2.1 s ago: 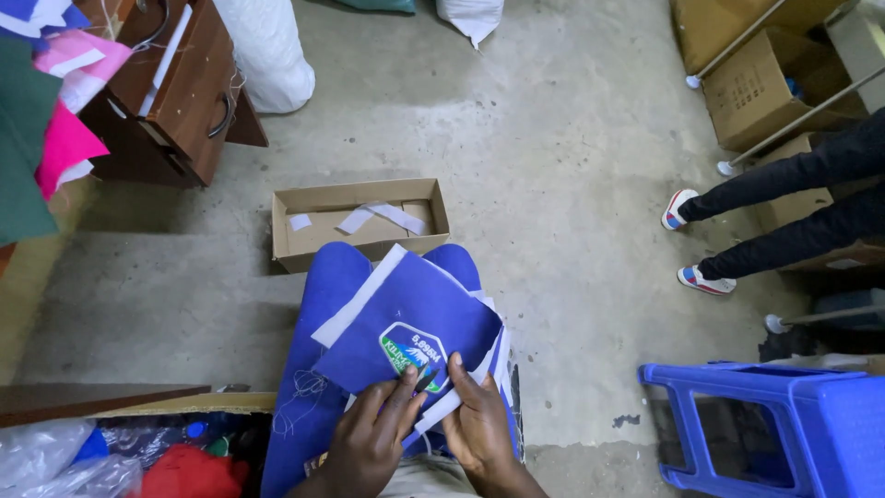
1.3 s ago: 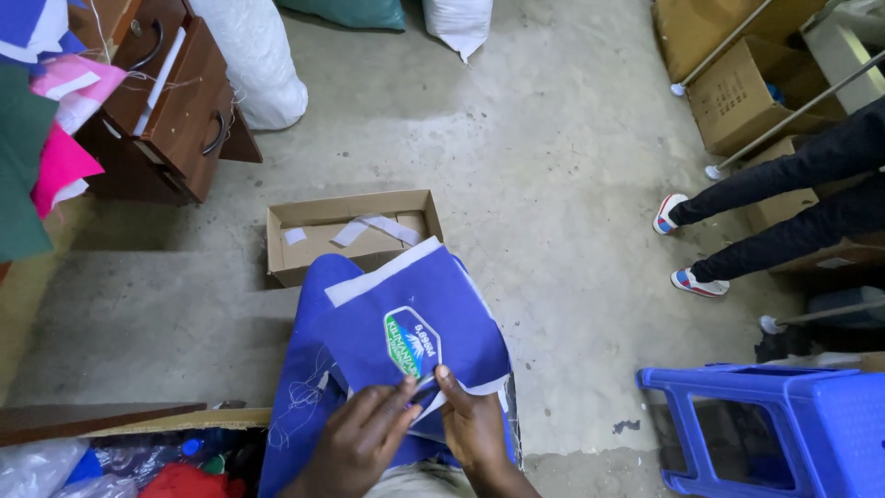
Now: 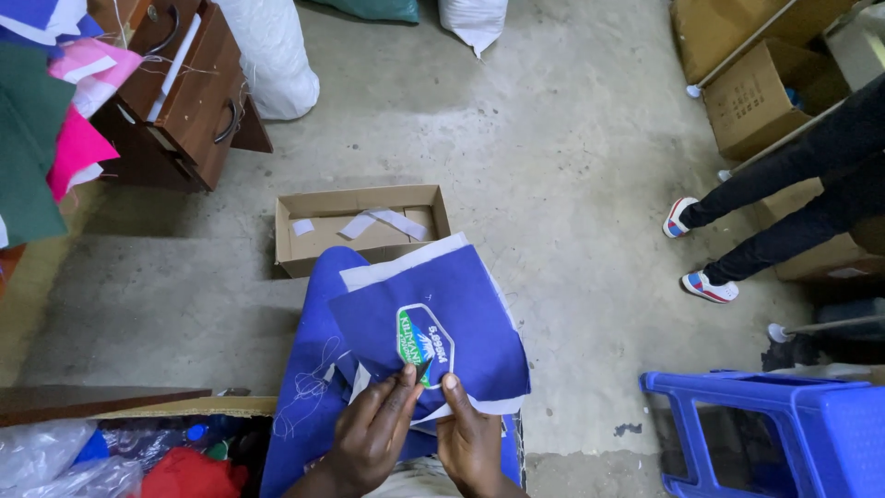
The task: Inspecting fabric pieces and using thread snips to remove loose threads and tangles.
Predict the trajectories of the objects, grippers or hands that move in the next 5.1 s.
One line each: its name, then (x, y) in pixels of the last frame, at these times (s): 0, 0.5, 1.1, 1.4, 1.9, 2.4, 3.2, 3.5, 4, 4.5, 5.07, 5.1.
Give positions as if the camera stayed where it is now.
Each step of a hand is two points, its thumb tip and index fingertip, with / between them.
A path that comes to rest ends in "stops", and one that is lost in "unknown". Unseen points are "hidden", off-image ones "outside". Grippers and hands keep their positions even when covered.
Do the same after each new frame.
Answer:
blue fabric square with embroidered logo: (429, 329) (434, 328) (429, 338) (437, 335) (422, 331) (426, 329) (431, 335) (437, 335) (436, 335) (438, 337) stops
purple thread snips: (415, 378) (411, 390) (403, 384) (413, 395) (419, 402) (420, 400) (411, 389) (413, 395) (409, 387) (411, 388) (370, 364) (362, 367)
left hand: (415, 395)/(409, 368) (408, 407)/(402, 374) (403, 401)/(394, 369) (410, 415)/(405, 382) (416, 421)/(405, 389) (417, 420)/(412, 382) (405, 413)/(398, 379) (408, 420)/(402, 387) (407, 408)/(400, 378) (412, 407)/(400, 378) (392, 373)/(382, 330) (389, 372)/(374, 322)
right hand: (450, 384)/(463, 345) (466, 372)/(457, 347) (458, 375)/(462, 344) (464, 376)/(463, 349) (457, 375)/(446, 354) (450, 376)/(435, 364) (465, 370)/(451, 349) (468, 370)/(471, 340) (461, 372)/(453, 344) (457, 378)/(441, 364) (471, 373)/(459, 360) (477, 366)/(459, 357)

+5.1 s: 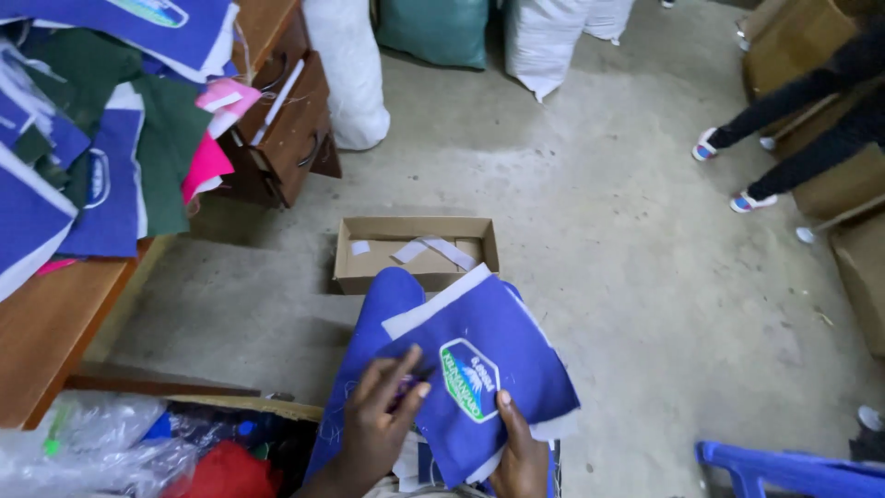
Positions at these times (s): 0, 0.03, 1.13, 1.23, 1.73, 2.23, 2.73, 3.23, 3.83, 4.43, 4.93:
blue fabric square with embroidered logo: (477, 371) (476, 369) (443, 378) (451, 388) (458, 400) (451, 412) (455, 417) (497, 394) (482, 359) (461, 364) (453, 365)
purple thread snips: (407, 386) (400, 388) hidden hidden (437, 417) (452, 422) (450, 420) (52, 362) (18, 335) stops
purple lighter: hidden hidden hidden hidden hidden hidden hidden (380, 483) (369, 462) (414, 408) (419, 371)
left hand: (425, 398)/(419, 354) (422, 396)/(412, 346) (432, 427)/(448, 409) (341, 366)/(350, 312) (412, 435)/(430, 393) (404, 440)/(435, 409) (410, 439)/(439, 410) (101, 364)/(95, 337) (366, 478)/(375, 455) (409, 406)/(431, 415) (416, 355)/(420, 389)
right hand: (500, 405)/(489, 392) (506, 399)/(488, 389) (489, 401)/(467, 389) (501, 403)/(476, 393) (504, 404)/(475, 394) (500, 406)/(478, 386) (500, 409)/(483, 406) (523, 398)/(528, 373) (530, 368)/(531, 353) (519, 372)/(507, 359) (501, 391)/(489, 396)

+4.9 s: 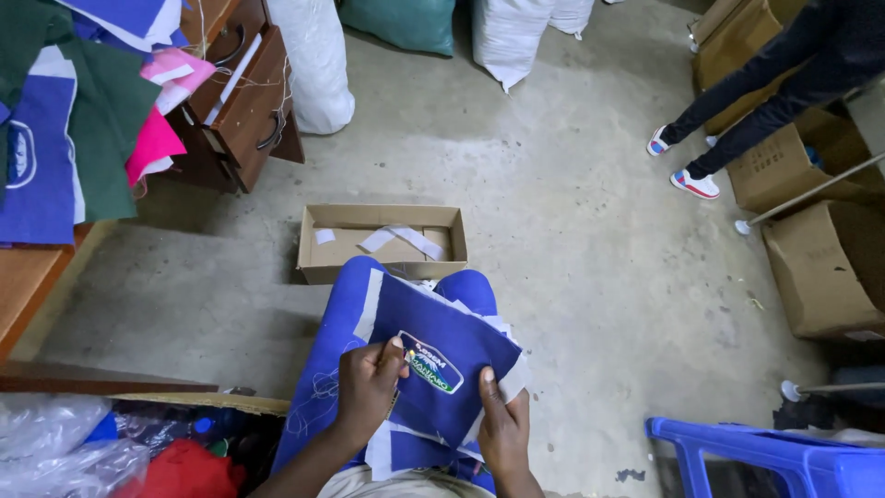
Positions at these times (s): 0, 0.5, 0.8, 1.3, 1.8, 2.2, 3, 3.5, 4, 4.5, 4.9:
left hand: (400, 344)/(402, 378) (410, 346)/(410, 377) (418, 349)/(414, 381) (434, 365)/(424, 389) (420, 360)/(412, 387) (405, 337)/(390, 373) (401, 334)/(387, 367) (396, 334)/(392, 368) (394, 336)/(384, 371) (402, 341)/(386, 377) (412, 346)/(408, 382)
right hand: (484, 381)/(473, 385) (483, 374)/(464, 381) (481, 374)/(461, 373) (479, 375)/(464, 397) (496, 370)/(474, 366) (499, 368)/(478, 358) (478, 374)/(459, 367) (504, 356)/(485, 345) (502, 359)/(481, 345) (499, 361)/(480, 349) (498, 360)/(475, 351)

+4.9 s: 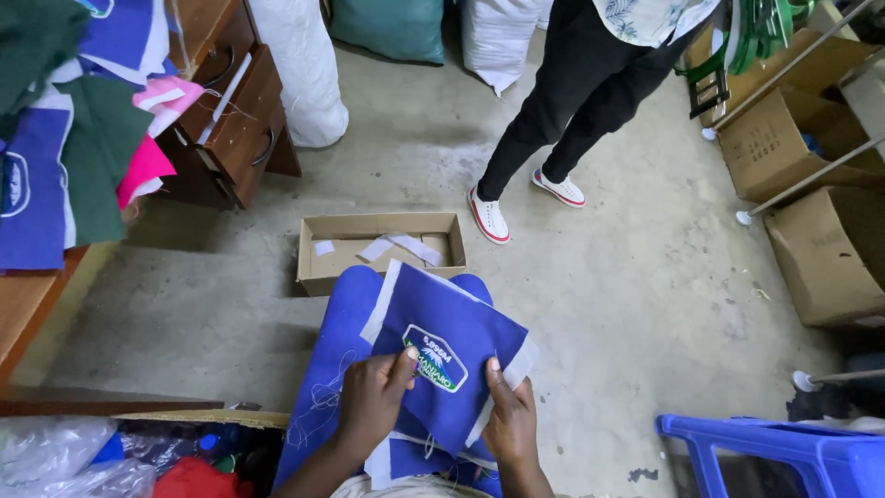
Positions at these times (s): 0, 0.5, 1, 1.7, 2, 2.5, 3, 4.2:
blue fabric square with embroidered logo: (445, 354) (444, 353) (446, 355) (440, 382) (433, 386) (434, 385) (434, 385) (440, 392)
purple lighter: hidden (411, 364) (417, 372) (343, 348) (351, 362) (349, 359) (349, 362) (338, 353)
left hand: (412, 352)/(410, 388) (406, 350)/(408, 387) (418, 358)/(415, 399) (380, 370)/(360, 343) (378, 377)/(369, 363) (378, 377)/(369, 355) (378, 379)/(369, 350) (342, 365)/(332, 347)
right hand: (497, 364)/(475, 355) (489, 376)/(483, 418) (487, 377)/(480, 414) (491, 361)/(483, 360) (491, 368)/(490, 355) (493, 367)/(492, 358) (492, 365)/(491, 358) (501, 377)/(516, 369)

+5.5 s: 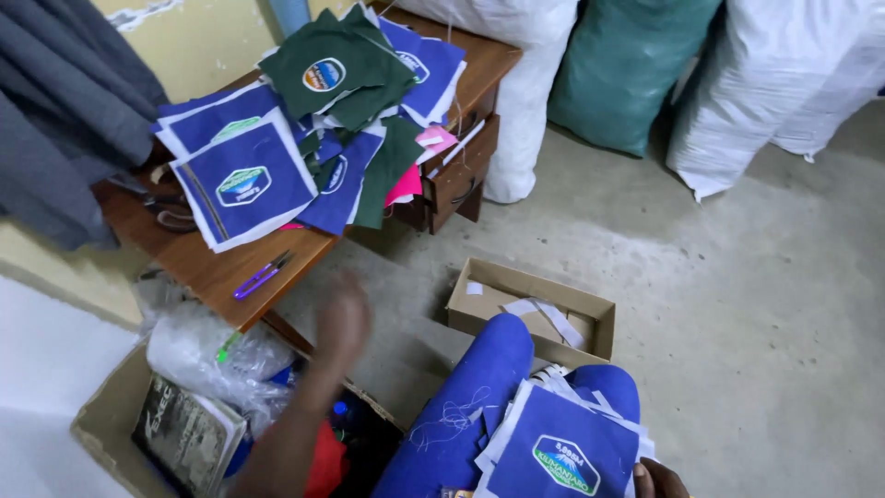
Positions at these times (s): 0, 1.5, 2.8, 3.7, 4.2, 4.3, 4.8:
purple thread snips: (263, 275) (238, 299) (544, 461) (541, 462) stops
blue logo fabric square with striped edge: (243, 183) (569, 427) (537, 459) (525, 470) (529, 472) (530, 472) (536, 473)
left hand: (354, 298)/(349, 273) (298, 289)/(268, 261) (541, 489)/(566, 451) (534, 477)/(550, 456) stops
right hand: (643, 464)/(646, 470) (571, 469)/(580, 444) (589, 490)/(589, 446) (576, 492)/(565, 460) (574, 495)/(563, 464) (577, 497)/(572, 461) (585, 495)/(579, 453)

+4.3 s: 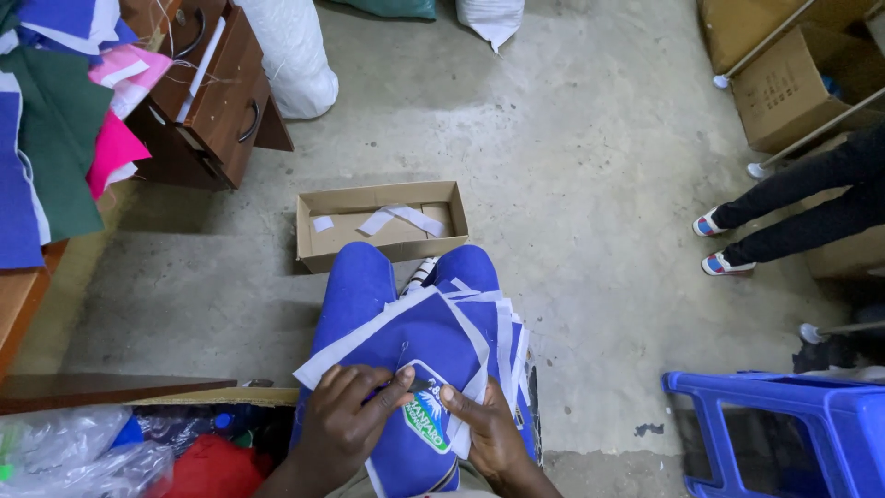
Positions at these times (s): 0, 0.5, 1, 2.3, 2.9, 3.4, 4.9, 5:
purple thread snips: (401, 387) (393, 390) (373, 386) (387, 379) (400, 395) (406, 400) (404, 391) (407, 391)
blue logo fabric square with striped edge: (407, 387) (412, 386) (412, 387) (416, 379) (457, 334) (450, 336) (461, 334) (460, 335)
left hand: (403, 399)/(409, 369) (401, 406)/(409, 375) (389, 411)/(404, 379) (403, 398)/(404, 364) (414, 412)/(414, 376) (427, 414)/(425, 380) (421, 402)/(418, 373) (425, 403)/(422, 374)
right hand: (446, 394)/(438, 360) (454, 386)/(444, 347) (449, 389)/(442, 348) (447, 415)/(438, 368) (474, 365)/(467, 335) (467, 365)/(459, 338) (468, 369)/(459, 354) (469, 370)/(464, 349)

